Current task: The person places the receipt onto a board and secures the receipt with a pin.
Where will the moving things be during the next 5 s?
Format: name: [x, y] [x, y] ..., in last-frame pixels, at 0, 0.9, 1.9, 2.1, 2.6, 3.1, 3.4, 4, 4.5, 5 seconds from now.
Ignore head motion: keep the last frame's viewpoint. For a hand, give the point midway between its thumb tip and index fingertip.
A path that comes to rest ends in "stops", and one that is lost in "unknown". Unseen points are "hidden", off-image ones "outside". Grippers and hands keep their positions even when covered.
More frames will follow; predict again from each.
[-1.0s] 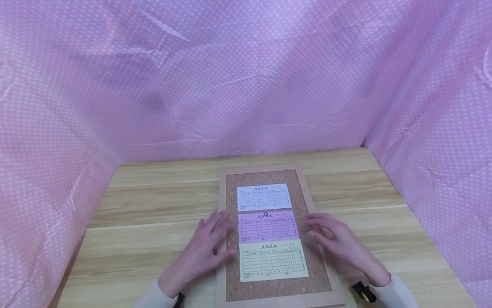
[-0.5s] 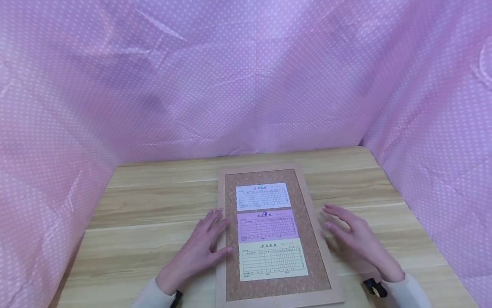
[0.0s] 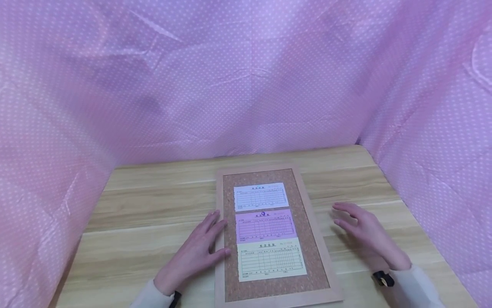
small push pin: [334, 216] [333, 216] [334, 217] [334, 217] [333, 216] [332, 215] [329, 216] [320, 220] [313, 223] [304, 229]
right hand: [335, 216] [333, 217] [333, 218] [334, 218] [333, 219] [334, 218] [331, 219] [323, 223] [316, 225] [305, 232]

